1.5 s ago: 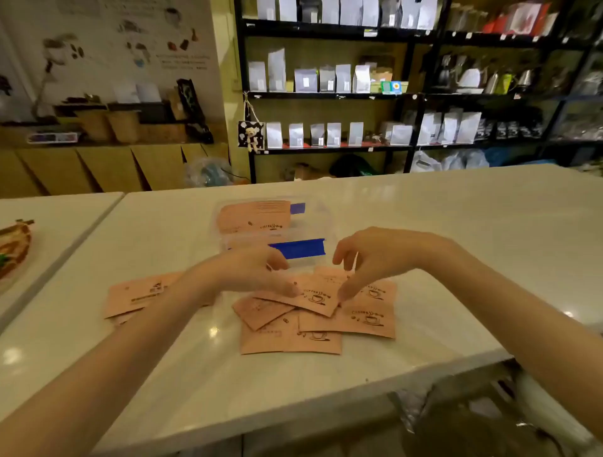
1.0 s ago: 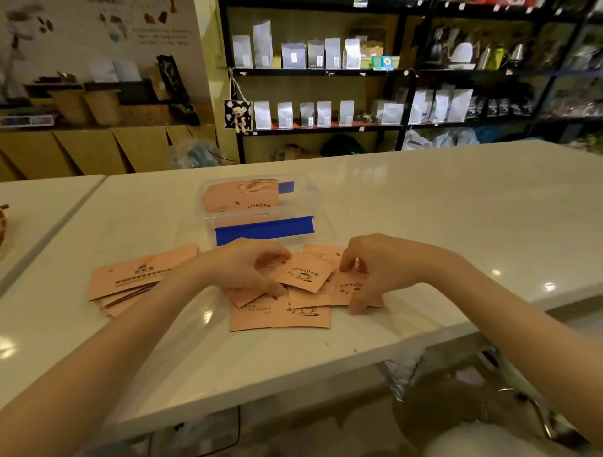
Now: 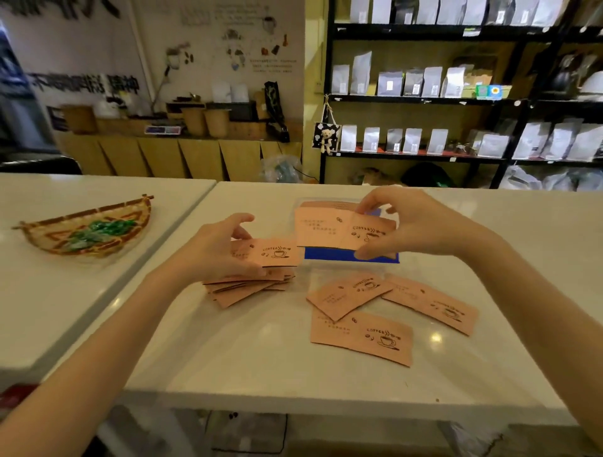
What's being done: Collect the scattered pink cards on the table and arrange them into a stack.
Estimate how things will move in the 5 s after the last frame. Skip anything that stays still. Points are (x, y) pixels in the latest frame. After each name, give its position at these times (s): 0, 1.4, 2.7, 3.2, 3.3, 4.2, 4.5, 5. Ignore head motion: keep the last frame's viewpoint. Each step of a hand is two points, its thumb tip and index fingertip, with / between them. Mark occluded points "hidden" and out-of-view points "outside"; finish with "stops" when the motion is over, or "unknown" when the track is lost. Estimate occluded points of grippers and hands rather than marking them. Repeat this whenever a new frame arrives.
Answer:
pink printed card: (345, 230) (252, 270) hidden hidden hidden hidden hidden hidden
pink printed card: (349, 294) (349, 294) (238, 253) hidden hidden hidden hidden hidden
pink printed card: (362, 335) (362, 335) (302, 250) (249, 261) (248, 265) (267, 265) stops
pink printed card: (430, 303) (430, 303) (430, 303) (430, 303) (430, 303) (430, 303) (456, 298) (446, 300)
left hand: (269, 271)/(258, 214) (367, 308)/(354, 256) (255, 269)/(244, 232) (239, 279)/(213, 232) (239, 281)/(215, 233) (436, 313)/(438, 254) (420, 308)/(419, 259) (416, 307)/(410, 257)
right hand: (352, 251)/(348, 209) (366, 333)/(360, 277) (321, 267)/(318, 231) (258, 273)/(269, 241) (257, 275)/(268, 245) (432, 299)/(438, 259) (441, 324)/(446, 286) (446, 320)/(443, 286)

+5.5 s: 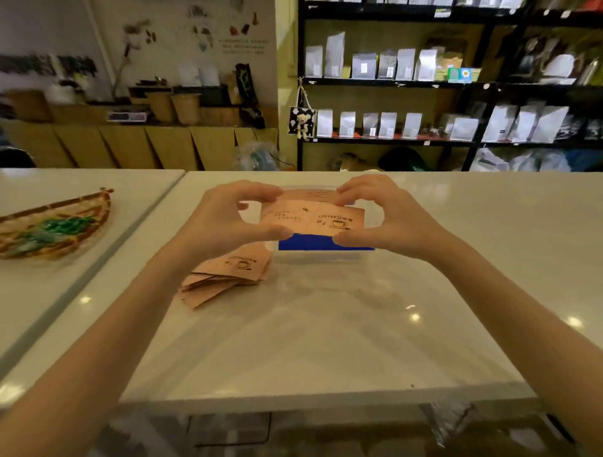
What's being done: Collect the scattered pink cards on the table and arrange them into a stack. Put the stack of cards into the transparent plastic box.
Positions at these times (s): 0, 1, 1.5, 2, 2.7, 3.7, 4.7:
pink printed card: (312, 219) (218, 259) (221, 268) (222, 272) hidden hidden hidden
stack of pink cards: (227, 272) (227, 272) (222, 269) (224, 269) (235, 257) (235, 268) (232, 266)
left hand: (294, 230)/(289, 186) (196, 244)/(195, 225) (196, 277)/(197, 260) (198, 284)/(200, 255) (217, 277)/(212, 215) (206, 278)/(198, 233) (204, 272)/(216, 246)
right hand: (329, 236)/(327, 201) (224, 244)/(216, 224) (230, 265)/(218, 249) (235, 275)/(227, 254) (248, 272)/(252, 229) (251, 279)/(258, 240) (262, 270)/(270, 228)

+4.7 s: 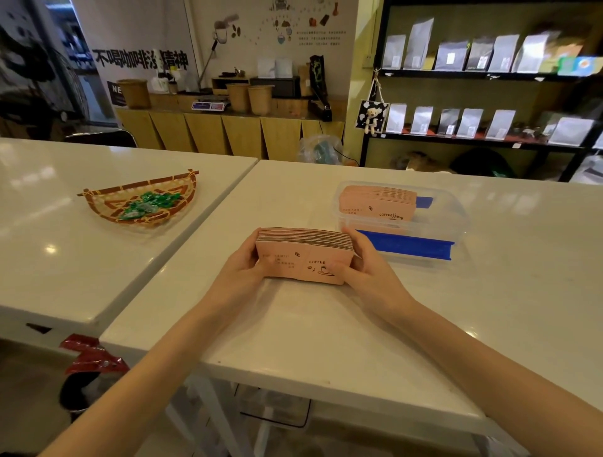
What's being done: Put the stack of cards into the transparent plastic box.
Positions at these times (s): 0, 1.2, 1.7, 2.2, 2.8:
stack of pink cards: (304, 254) (384, 196) (378, 213) stops
left hand: (276, 256)/(289, 234) (358, 198)/(361, 180) (355, 216)/(355, 201) (353, 214)/(346, 195) (353, 212)/(351, 201)
right hand: (329, 262)/(340, 222) (406, 197)/(411, 176) (398, 218)/(398, 202) (397, 218)/(404, 200) (425, 165)/(409, 201)

